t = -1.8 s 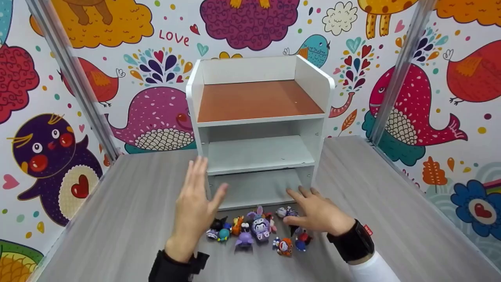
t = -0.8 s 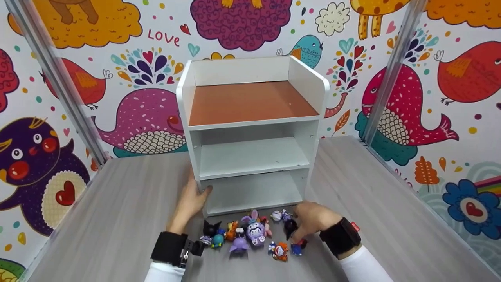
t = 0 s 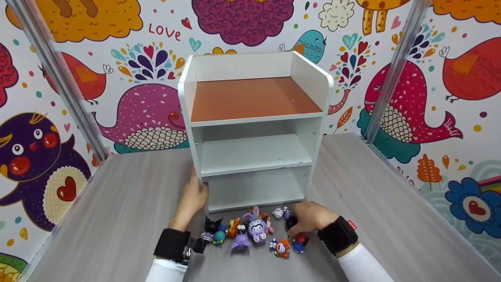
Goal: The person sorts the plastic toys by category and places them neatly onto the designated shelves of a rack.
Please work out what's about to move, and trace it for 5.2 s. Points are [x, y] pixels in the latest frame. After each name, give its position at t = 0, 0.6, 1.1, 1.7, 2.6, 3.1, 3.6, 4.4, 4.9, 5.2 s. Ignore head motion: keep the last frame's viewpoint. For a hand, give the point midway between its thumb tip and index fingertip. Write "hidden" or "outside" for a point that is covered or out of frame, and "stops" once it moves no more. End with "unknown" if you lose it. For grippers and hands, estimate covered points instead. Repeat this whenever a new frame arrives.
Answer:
black-eared Kuromi figure with striped bow: [290, 220] [289, 218] [290, 214] [291, 202] [293, 192] [295, 189] [295, 188] [294, 186] [295, 182] [295, 181]
right hand: [293, 233] [289, 229] [290, 221] [290, 211] [290, 198] [292, 195] [289, 194] [288, 187] stops

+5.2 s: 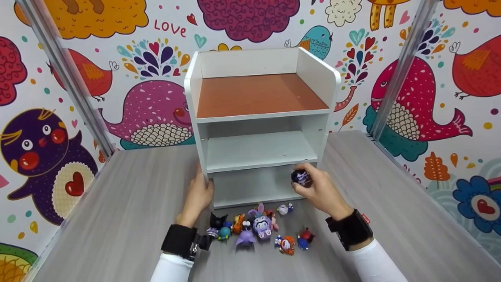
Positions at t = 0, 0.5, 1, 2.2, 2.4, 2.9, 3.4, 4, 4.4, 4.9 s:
black-eared Kuromi figure with striped bow: [301, 178] [301, 173] [300, 171] [313, 94] stops
right hand: [293, 181] [292, 177] [294, 176] [310, 96] [309, 94] [307, 92] [306, 92] [308, 92] [321, 108] [304, 161]

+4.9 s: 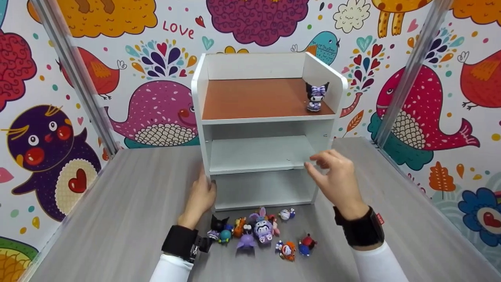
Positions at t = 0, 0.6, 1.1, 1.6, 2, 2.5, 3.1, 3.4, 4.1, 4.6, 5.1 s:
small purple-hooded Kuromi figure: [247, 239] [247, 239] [247, 239] [247, 239] [247, 239] [252, 246] [254, 248] [254, 242] [257, 225] [277, 196] [282, 190]
right hand: [307, 166] [285, 193] [267, 216] [248, 236] [245, 256] [253, 253] [253, 254] [254, 248] [254, 227] [269, 201] [276, 194]

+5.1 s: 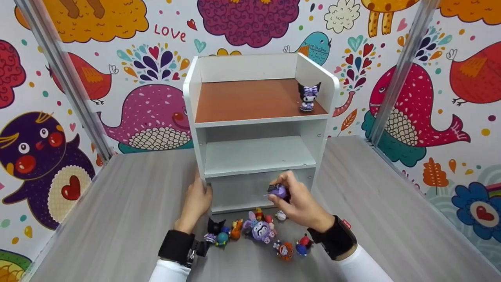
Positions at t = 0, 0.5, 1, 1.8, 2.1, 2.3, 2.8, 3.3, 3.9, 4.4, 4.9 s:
small purple-hooded Kuromi figure: [277, 191] [280, 186] [276, 181] [280, 186] [275, 187] [276, 186] [281, 184] [290, 165] [291, 114] [284, 109] [281, 107]
right hand: [271, 195] [272, 188] [272, 183] [270, 190] [271, 187] [272, 186] [277, 187] [288, 169] [289, 118] [283, 114] [282, 109]

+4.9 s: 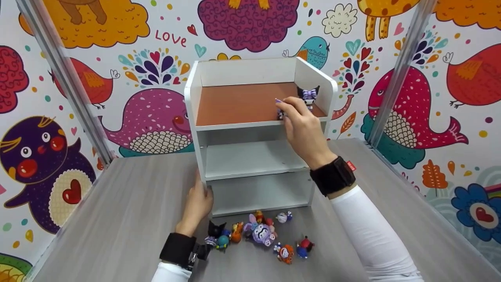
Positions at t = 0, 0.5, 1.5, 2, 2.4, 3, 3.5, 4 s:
right hand: [281, 112] [279, 111] [279, 109] [283, 110] [295, 121] [285, 173] [263, 212] [258, 236]

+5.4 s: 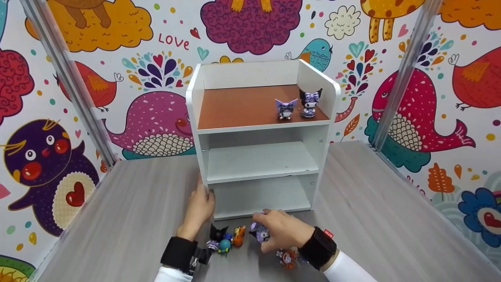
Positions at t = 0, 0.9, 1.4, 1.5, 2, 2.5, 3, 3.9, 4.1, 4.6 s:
purple bunny-costume Kuromi figure: [261, 231] [267, 209] [265, 189] [265, 178] [267, 117] [262, 102] stops
right hand: [259, 240] [264, 216] [261, 190] [263, 178] [264, 117] [258, 99] stops

